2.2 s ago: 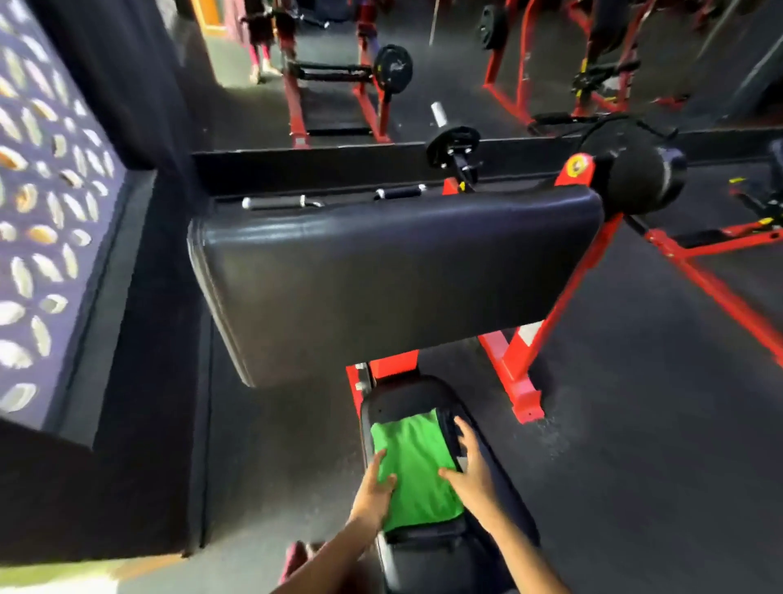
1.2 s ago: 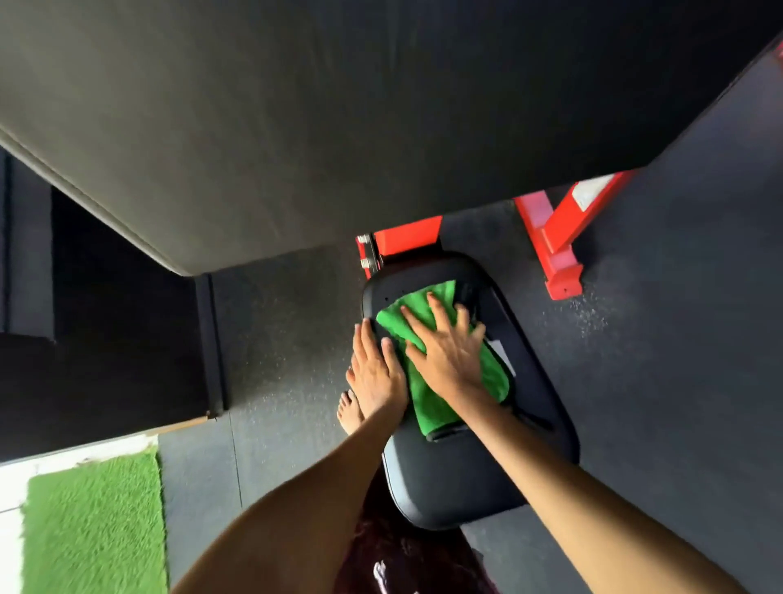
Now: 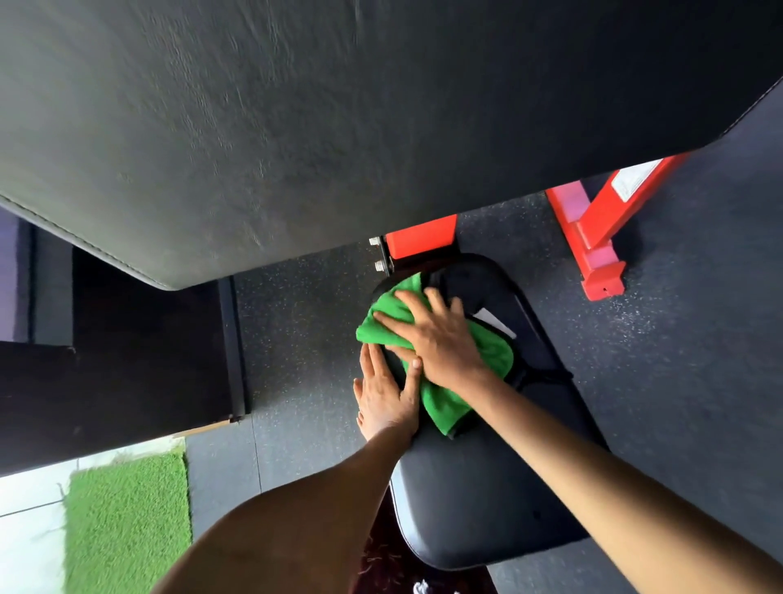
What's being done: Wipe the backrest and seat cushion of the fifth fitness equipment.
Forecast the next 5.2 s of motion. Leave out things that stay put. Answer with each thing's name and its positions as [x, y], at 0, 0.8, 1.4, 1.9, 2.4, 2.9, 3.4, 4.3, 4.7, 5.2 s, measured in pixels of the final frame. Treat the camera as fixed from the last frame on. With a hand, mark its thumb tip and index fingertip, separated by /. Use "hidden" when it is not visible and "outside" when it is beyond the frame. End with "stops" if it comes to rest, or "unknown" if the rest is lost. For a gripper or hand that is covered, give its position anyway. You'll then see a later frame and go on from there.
green towel with black trim: [436, 350] [454, 333] [445, 361] [474, 346] [457, 375] [450, 385] [443, 419] [443, 472] [492, 508] [481, 524]
left hand: [419, 357]/[370, 331] [419, 358]/[359, 332] [417, 359]/[364, 331] [416, 356]/[367, 328] [326, 336]/[370, 332] [323, 339]/[371, 341] [328, 340]/[373, 343] [358, 372]/[377, 365] [358, 398]/[375, 384] [372, 427]/[387, 411]
right hand: [391, 349]/[380, 313] [414, 325]/[402, 295] [403, 351]/[392, 316] [431, 331]/[429, 296] [420, 346]/[427, 314] [416, 354]/[423, 321] [399, 390]/[400, 355] [396, 445]/[402, 406] [447, 470]/[455, 430] [430, 495]/[435, 456]

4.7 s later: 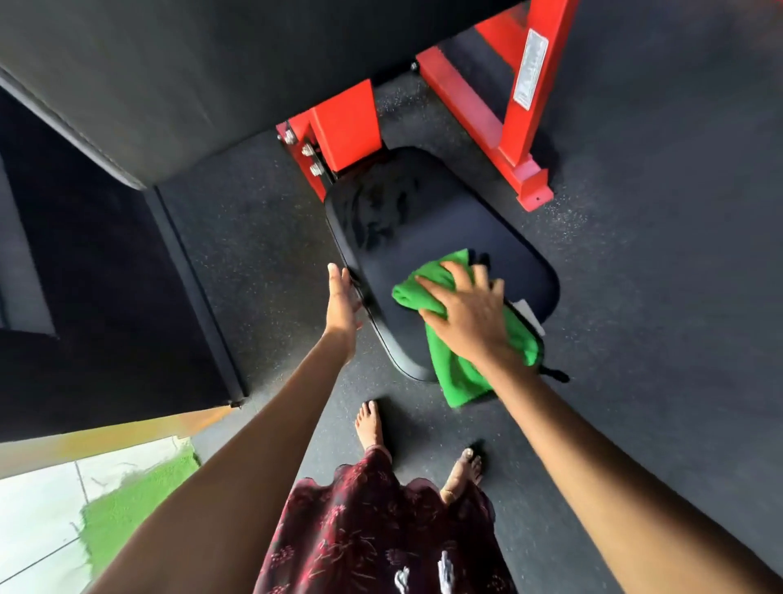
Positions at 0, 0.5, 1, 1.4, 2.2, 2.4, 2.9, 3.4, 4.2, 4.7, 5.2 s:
green towel with black trim: [467, 327] [462, 341] [495, 341] [504, 332] [483, 313] [500, 271] [475, 275] [456, 264] [463, 243] [474, 245] [523, 237]
left hand: [332, 266]/[347, 269] [350, 284]/[363, 286] [391, 290]/[352, 288] [389, 288]/[351, 289] [386, 292]/[351, 290] [385, 292]/[349, 290] [389, 291]/[352, 290] [395, 287]/[354, 289] [390, 293]/[352, 292] [398, 245]/[363, 232] [420, 195]/[394, 177]
right hand: [424, 311]/[422, 277] [415, 332]/[410, 300] [453, 330]/[444, 293] [461, 320]/[453, 287] [437, 300]/[427, 272] [457, 249]/[464, 220] [429, 267]/[426, 235] [415, 265]/[402, 236] [424, 243]/[416, 212] [434, 251]/[416, 223] [482, 219]/[469, 196]

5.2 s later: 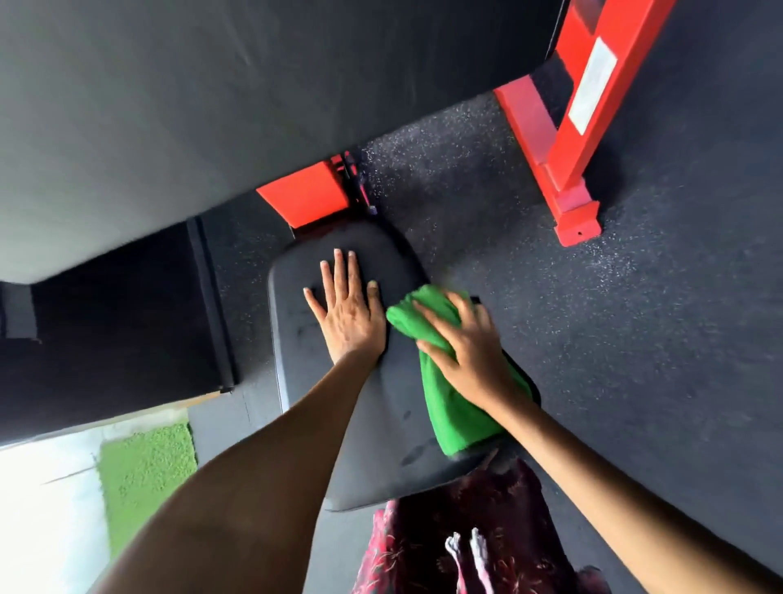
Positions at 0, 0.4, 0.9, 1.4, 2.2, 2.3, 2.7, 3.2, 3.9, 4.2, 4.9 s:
green towel with black trim: [461, 367] [415, 286] [415, 287] [432, 320] [446, 354] [466, 402] [427, 471] [414, 473] [365, 485] [370, 476] [310, 496]
left hand: [366, 282]/[343, 252] [368, 283]/[344, 252] [371, 281]/[344, 255] [375, 285]/[353, 261] [373, 281]/[349, 251] [372, 281]/[348, 251] [371, 279]/[347, 251] [375, 277]/[354, 249] [402, 305]/[375, 258] [365, 347]/[377, 302] [305, 378]/[340, 348]
right hand: [418, 335]/[416, 298] [382, 248]/[388, 216] [381, 248]/[385, 215] [398, 272]/[412, 245] [417, 302]/[438, 269] [439, 340]/[467, 312] [426, 416]/[464, 402] [439, 429]/[482, 437] [389, 449]/[434, 458] [390, 451]/[436, 458] [301, 470]/[286, 429]

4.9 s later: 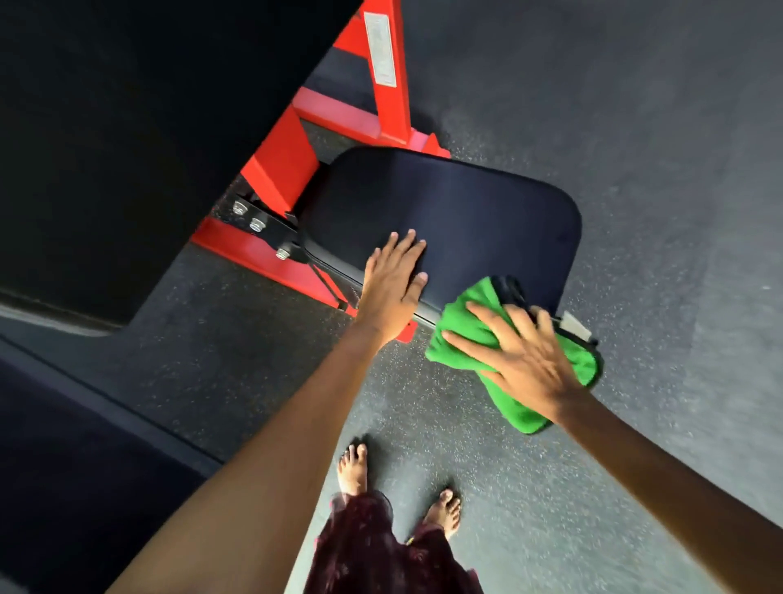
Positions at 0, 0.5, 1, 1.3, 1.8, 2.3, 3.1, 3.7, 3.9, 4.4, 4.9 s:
green towel with black trim: [514, 353] [468, 331] [399, 296] [427, 312] [437, 319] [448, 327] [528, 271] [508, 277] [487, 302] [668, 204] hidden
left hand: [424, 272]/[422, 240] [338, 247]/[334, 212] [294, 252]/[325, 209] [278, 243]/[322, 211] [283, 259]/[321, 218] [296, 260]/[324, 215] [408, 210]/[395, 184] [424, 203]/[411, 203] [464, 255]/[445, 235] [662, 168]/[648, 132] unknown
right hand: [480, 365]/[447, 325] [443, 346]/[400, 311] [382, 299]/[336, 275] [405, 322]/[362, 291] [422, 332]/[378, 298] [420, 342]/[378, 297] [485, 227]/[504, 199] [481, 235]/[502, 205] [464, 253]/[480, 227] outside/[664, 202] unknown

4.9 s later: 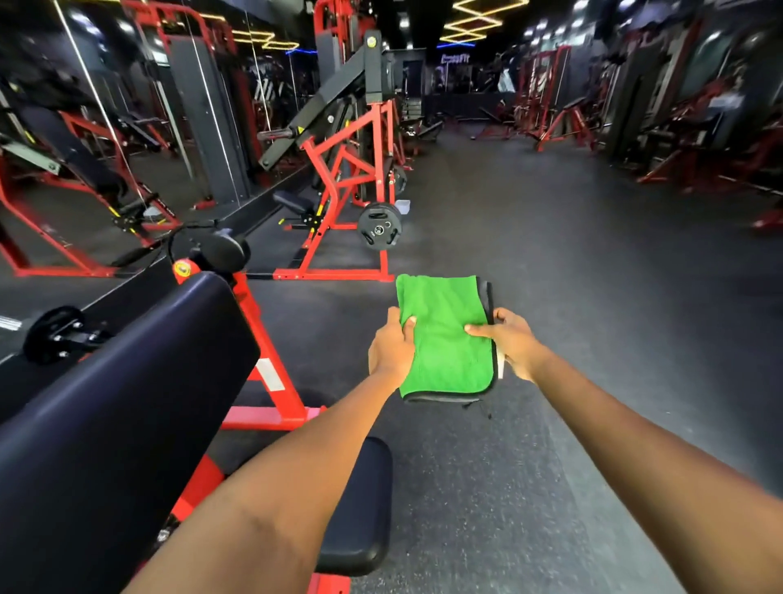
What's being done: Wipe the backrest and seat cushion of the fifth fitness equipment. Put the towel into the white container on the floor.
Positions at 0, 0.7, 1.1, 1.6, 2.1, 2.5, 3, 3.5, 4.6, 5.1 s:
green towel with black trim: [445, 337] [544, 281] [574, 240] [565, 199] [537, 180] [517, 163] [502, 148] [486, 148] [466, 141] [456, 135]
left hand: [408, 317]/[398, 324] [516, 264]/[507, 267] [549, 227]/[540, 232] [547, 190]/[539, 196] [524, 172]/[519, 178] [506, 155]/[500, 159] [493, 143]/[488, 147] [478, 144]/[474, 147] [460, 138]/[456, 140] [451, 132]/[448, 135]
right hand: [463, 336]/[472, 323] [560, 281]/[569, 278] [589, 236]/[596, 236] [575, 196]/[582, 196] [545, 178]/[550, 178] [523, 162]/[532, 159] [508, 147]/[514, 144] [491, 147]/[495, 145] [469, 140]/[472, 139] [460, 134]/[461, 134]

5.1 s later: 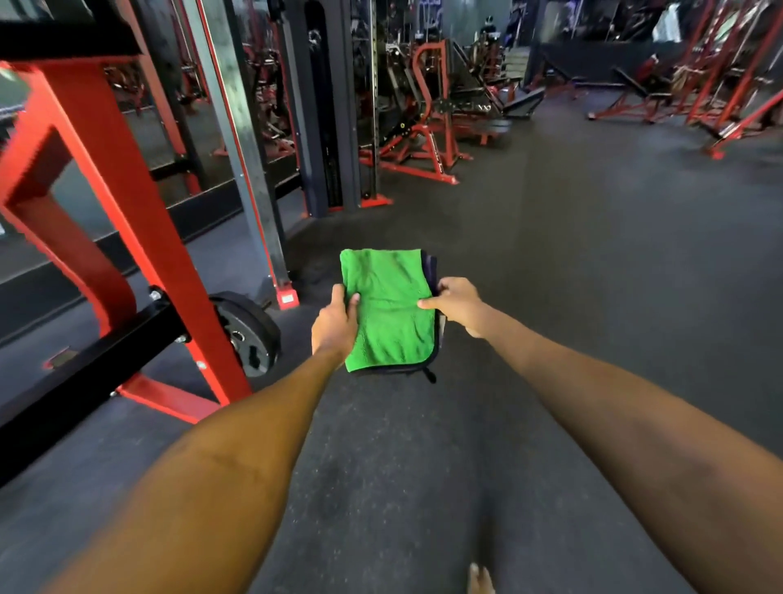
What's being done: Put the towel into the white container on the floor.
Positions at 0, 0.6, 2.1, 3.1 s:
green towel with black trim: [390, 310] [380, 230] [331, 267] [340, 328]
left hand: [354, 296]/[343, 303] [356, 225]/[342, 226] [327, 277]/[324, 274] [341, 335]/[331, 337]
right hand: [417, 306]/[430, 302] [396, 223]/[405, 219] [343, 261]/[336, 259] [349, 320]/[344, 321]

